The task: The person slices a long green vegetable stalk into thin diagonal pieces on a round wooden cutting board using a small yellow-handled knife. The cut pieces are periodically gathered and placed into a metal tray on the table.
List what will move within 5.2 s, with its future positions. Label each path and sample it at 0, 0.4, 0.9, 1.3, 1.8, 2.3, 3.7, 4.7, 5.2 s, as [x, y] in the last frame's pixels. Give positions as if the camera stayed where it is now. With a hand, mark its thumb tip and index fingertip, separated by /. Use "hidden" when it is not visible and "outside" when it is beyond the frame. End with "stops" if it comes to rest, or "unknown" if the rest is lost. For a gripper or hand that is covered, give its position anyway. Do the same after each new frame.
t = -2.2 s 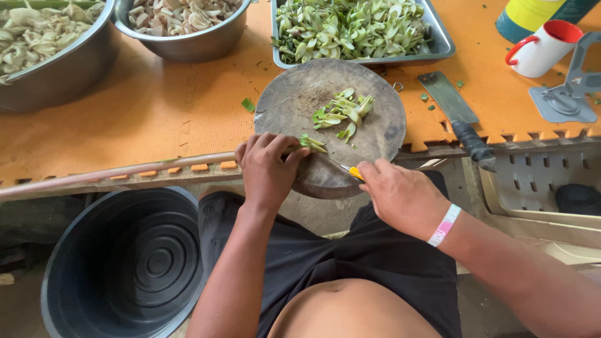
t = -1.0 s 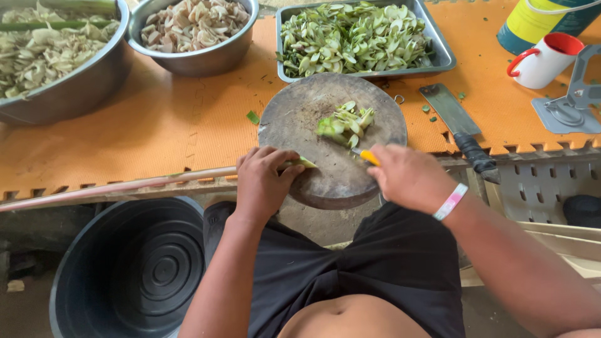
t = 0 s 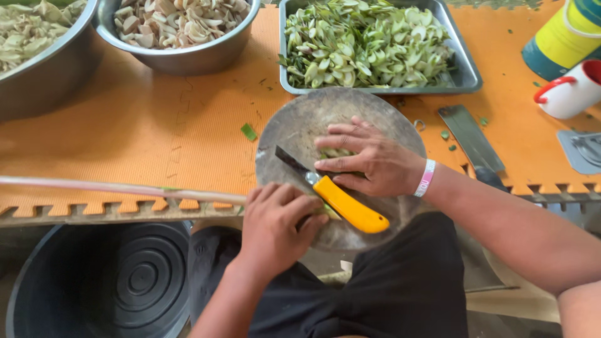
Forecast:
small yellow-handled knife: [324, 186] [324, 186] [331, 184] [359, 159] [344, 201] [378, 226] [403, 235] [355, 213] [388, 241]
long green vegetable stalk: [169, 192] [171, 189] [178, 201] [170, 209] [166, 218] [163, 221] [167, 221] [162, 225] [146, 221]
left hand: [323, 219]/[317, 208] [324, 213]/[318, 202] [318, 213]/[313, 196] [319, 203]/[319, 191] [318, 198]/[314, 187] [321, 199]/[316, 187] [321, 198]/[320, 194] [317, 203]/[305, 195] [323, 206]/[309, 197]
right hand: [338, 184]/[317, 168] [330, 69]/[325, 50] [351, 217]/[342, 170] [374, 188]/[371, 162] [366, 228]/[351, 198] [399, 253]/[385, 220] [416, 269]/[410, 232] [378, 238]/[361, 210] [404, 272]/[394, 238]

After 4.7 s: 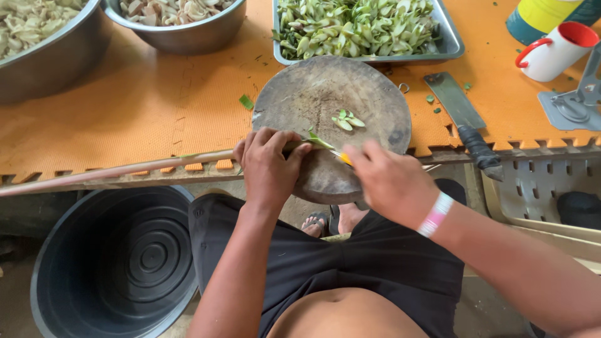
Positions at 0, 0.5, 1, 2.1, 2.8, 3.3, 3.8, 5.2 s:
small yellow-handled knife: [342, 157] [372, 182] [363, 164] [380, 187] [345, 160] [350, 166] [357, 166] [369, 149]
long green vegetable stalk: [167, 163] [153, 159] [164, 157] [165, 162] [164, 163] [161, 167] stops
right hand: [362, 173]/[346, 148] [386, 203]/[376, 173] [377, 185]/[371, 158] [392, 211]/[384, 179] [361, 182]/[353, 155] [375, 183]/[358, 158] [373, 191]/[363, 161] [380, 173]/[374, 145]

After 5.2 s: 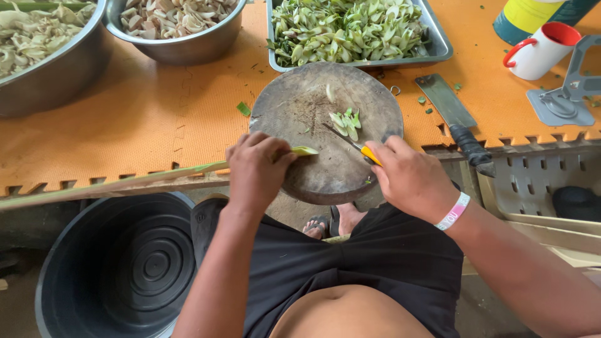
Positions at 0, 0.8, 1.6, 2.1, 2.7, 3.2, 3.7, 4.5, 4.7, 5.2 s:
small yellow-handled knife: [362, 149] [367, 176] [334, 160] [362, 166] [347, 166] [355, 170] [324, 160] [368, 154] [360, 157] [343, 152]
left hand: [294, 156]/[287, 150] [303, 153]/[297, 146] [300, 153]/[291, 148] [296, 152]/[287, 143] [295, 153]/[274, 146] [291, 155]/[272, 141] [293, 154]/[269, 139] [285, 156]/[281, 146] [288, 158]/[284, 150] [301, 154]/[294, 148]
right hand: [374, 173]/[367, 146] [388, 194]/[373, 168] [360, 174]/[341, 150] [377, 189]/[368, 161] [370, 181]/[353, 156] [373, 191]/[362, 163] [349, 171]/[333, 151] [378, 174]/[370, 150] [374, 176]/[367, 154] [358, 172]/[349, 148]

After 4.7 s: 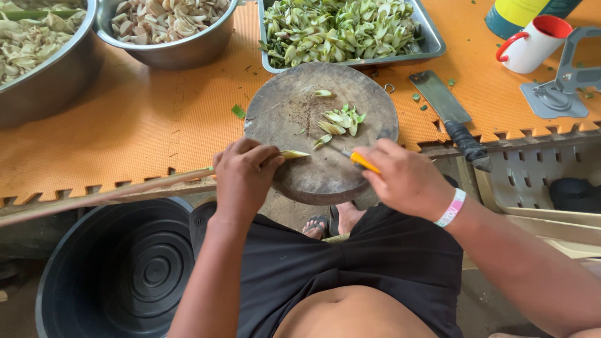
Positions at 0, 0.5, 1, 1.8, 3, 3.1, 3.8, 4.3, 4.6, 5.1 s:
small yellow-handled knife: [352, 156] [335, 152] [312, 153] [346, 164] [370, 172] [346, 169] [363, 178] [303, 159] [318, 162] [347, 169]
long green vegetable stalk: [156, 183] [153, 187] [152, 195] [148, 203] [153, 191] [150, 193] [149, 192] [143, 196] [145, 193] [147, 189]
left hand: [280, 159]/[276, 152] [293, 156]/[286, 149] [291, 154]/[282, 147] [280, 156]/[270, 146] stops
right hand: [367, 175]/[359, 153] [351, 171]/[341, 148] [336, 164]/[319, 146] [360, 183]/[351, 160] [383, 191]/[371, 165] [363, 188]/[349, 162] [381, 194]/[366, 171] [321, 171]/[308, 150] [339, 175]/[323, 155] [361, 188]/[352, 165]

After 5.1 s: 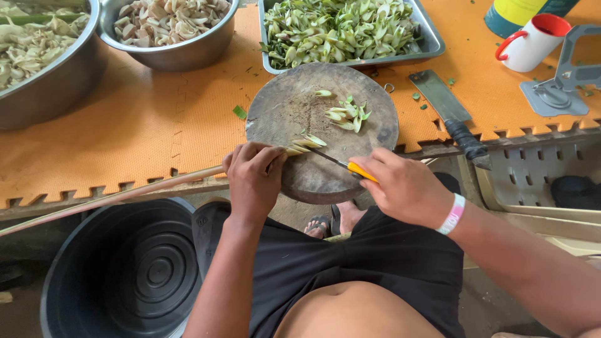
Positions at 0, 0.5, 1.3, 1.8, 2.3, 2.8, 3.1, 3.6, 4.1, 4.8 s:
small yellow-handled knife: [349, 166] [349, 153] [360, 133] [317, 153] [369, 165] [320, 157] [367, 174] [360, 145] [308, 156] [362, 180]
long green vegetable stalk: [152, 187] [153, 196] [157, 185] [157, 191] [162, 195] [155, 194] [155, 194] [154, 191] [152, 194] [149, 193]
right hand: [364, 185]/[354, 162] [362, 174]/[354, 153] [368, 152]/[364, 128] [342, 162]/[325, 146] [385, 185]/[373, 161] [344, 167]/[327, 151] [384, 189]/[370, 168] [371, 165]/[363, 145] [328, 169]/[315, 151] [377, 196]/[366, 174]

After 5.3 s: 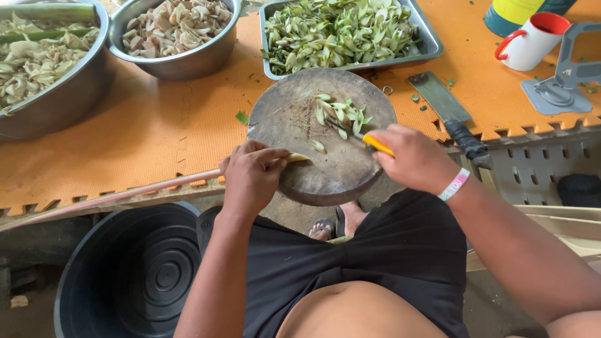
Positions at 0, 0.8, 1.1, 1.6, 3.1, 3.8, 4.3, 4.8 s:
small yellow-handled knife: [365, 139] [319, 154] [313, 152] [363, 168] [343, 162] [342, 167] [342, 166] [300, 157]
long green vegetable stalk: [158, 186] [154, 182] [152, 184] [157, 184] [153, 191] [148, 186] [151, 191] [145, 192]
left hand: [285, 163]/[285, 153] [291, 153]/[285, 147] [294, 154]/[285, 151] [286, 155]/[285, 150] stops
right hand: [374, 157]/[367, 139] [338, 172]/[327, 152] [333, 164]/[318, 149] [377, 185]/[365, 164] [359, 183]/[348, 158] [362, 182]/[348, 161] [356, 185]/[346, 164] [325, 167]/[307, 149]

